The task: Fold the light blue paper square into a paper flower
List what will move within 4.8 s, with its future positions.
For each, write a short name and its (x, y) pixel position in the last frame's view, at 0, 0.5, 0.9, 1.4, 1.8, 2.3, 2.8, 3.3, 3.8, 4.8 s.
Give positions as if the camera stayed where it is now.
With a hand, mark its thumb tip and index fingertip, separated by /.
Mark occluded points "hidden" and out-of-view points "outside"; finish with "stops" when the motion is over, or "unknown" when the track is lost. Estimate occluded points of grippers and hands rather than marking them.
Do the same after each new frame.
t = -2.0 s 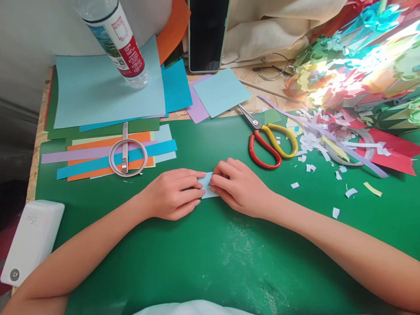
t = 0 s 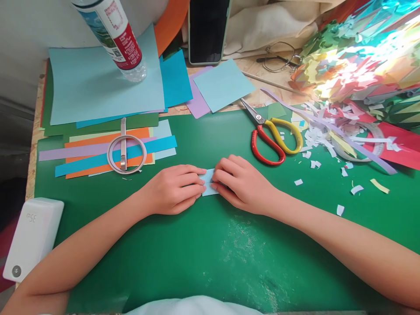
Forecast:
left hand: (201, 192)/(203, 192) (201, 191)/(203, 192) (201, 191)/(203, 191) (201, 191)/(203, 193) (201, 191)/(203, 192) (201, 190)/(204, 191) (201, 190)/(203, 191) (201, 193)/(205, 192) (203, 200)/(208, 192) (201, 212)/(211, 197)
right hand: (213, 183)/(217, 183) (212, 183)/(216, 182) (213, 183)/(217, 183) (213, 183)/(217, 183) (213, 183)/(217, 183) (213, 183)/(217, 183) (213, 183)/(217, 183) (213, 183)/(217, 183) (212, 183)/(217, 183) (214, 176)/(218, 172)

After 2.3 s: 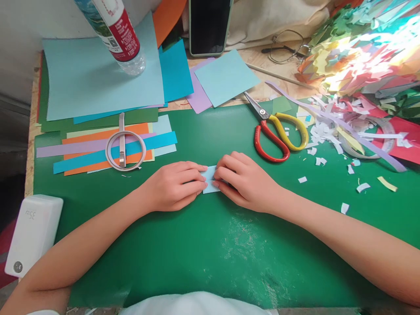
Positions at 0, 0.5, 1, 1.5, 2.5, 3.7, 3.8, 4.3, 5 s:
left hand: (201, 187)/(205, 188) (202, 188)/(204, 189) (201, 190)/(206, 189) (204, 197)/(209, 189) (202, 209)/(212, 194) (202, 199)/(213, 193) stops
right hand: (214, 180)/(218, 181) (214, 180)/(218, 181) (214, 180)/(218, 181) (213, 180)/(219, 181) (216, 173)/(219, 169) stops

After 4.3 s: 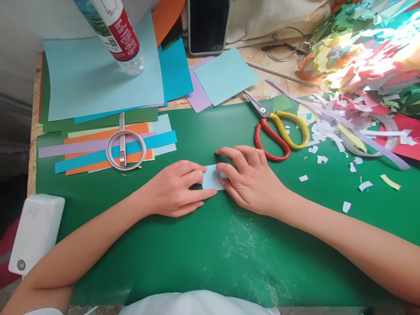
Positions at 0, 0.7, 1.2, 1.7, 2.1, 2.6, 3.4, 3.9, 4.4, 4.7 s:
left hand: (202, 199)/(214, 192) (202, 199)/(214, 192) (202, 197)/(202, 194) (200, 197)/(197, 196) (199, 197)/(197, 196) (199, 195)/(198, 194) (199, 193)/(202, 193) stops

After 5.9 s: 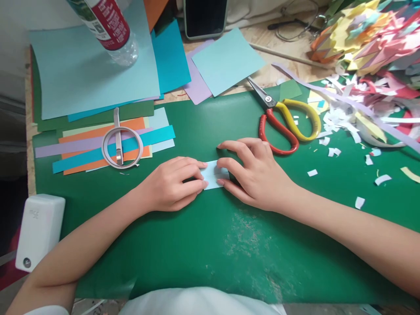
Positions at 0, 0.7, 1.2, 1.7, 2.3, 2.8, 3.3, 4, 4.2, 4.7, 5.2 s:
folded light blue paper: (214, 174) (214, 175) (214, 174) (214, 174) (214, 175) (215, 174) (215, 174) (216, 175) (216, 174) (215, 175) (212, 193)
left hand: (201, 187)/(202, 187) (200, 185)/(202, 187) (200, 185)/(202, 187) (200, 184)/(202, 188) (199, 187)/(203, 187) (204, 193)/(214, 188) (205, 194)/(215, 188) (202, 196)/(201, 190) (202, 196)/(201, 190) (199, 184)/(209, 179) (206, 186)/(213, 173)
right hand: (219, 177)/(219, 164) (220, 176)/(219, 164) (220, 177)/(219, 164) (220, 177)/(219, 164) (224, 171)/(219, 163) (227, 169)/(220, 164) (217, 179)/(219, 164) (228, 168)/(220, 164) (227, 167)/(222, 164) (218, 185)/(225, 175) (223, 207)/(232, 209)

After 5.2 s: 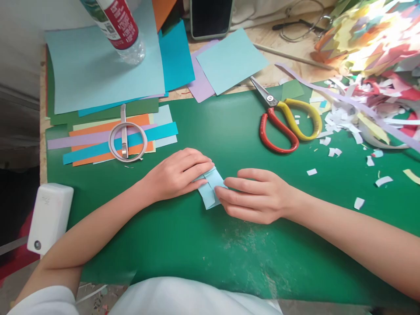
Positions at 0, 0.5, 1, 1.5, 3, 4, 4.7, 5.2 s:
folded light blue paper: (211, 187) (215, 175) (227, 150) (233, 153) (236, 154) (235, 157) (232, 155) (234, 152)
left hand: (206, 181)/(213, 169) (212, 152)/(198, 166) (229, 141)/(219, 149) (233, 150)/(229, 151) (232, 159)/(225, 163) (229, 163)/(223, 173) (229, 165)/(217, 171) (230, 163)/(218, 168)
right hand: (222, 201)/(230, 203) (228, 203)/(240, 208) (235, 176)/(234, 181) (243, 152)/(261, 163) (249, 147)/(245, 154) (232, 167)/(230, 167) (231, 171)/(234, 171) (239, 170)/(262, 170)

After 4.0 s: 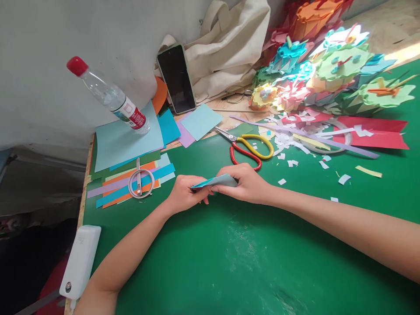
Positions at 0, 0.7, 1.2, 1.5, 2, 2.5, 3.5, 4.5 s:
folded light blue paper: (215, 181) (213, 180) (212, 178) (212, 176) (212, 175) (213, 175) (215, 175) (212, 172)
left hand: (212, 186)/(211, 195) (211, 187)/(206, 194) (210, 185)/(206, 192) (210, 184)/(207, 191) (209, 181)/(205, 188) (209, 181)/(206, 187) (206, 179)/(202, 187) (204, 177)/(199, 190)
right hand: (212, 188)/(214, 189) (212, 191)/(219, 192) (213, 189)/(236, 187) (213, 187)/(239, 186) (213, 187)/(220, 188) (214, 188)/(214, 186) (215, 186)/(232, 192) (215, 183)/(226, 191)

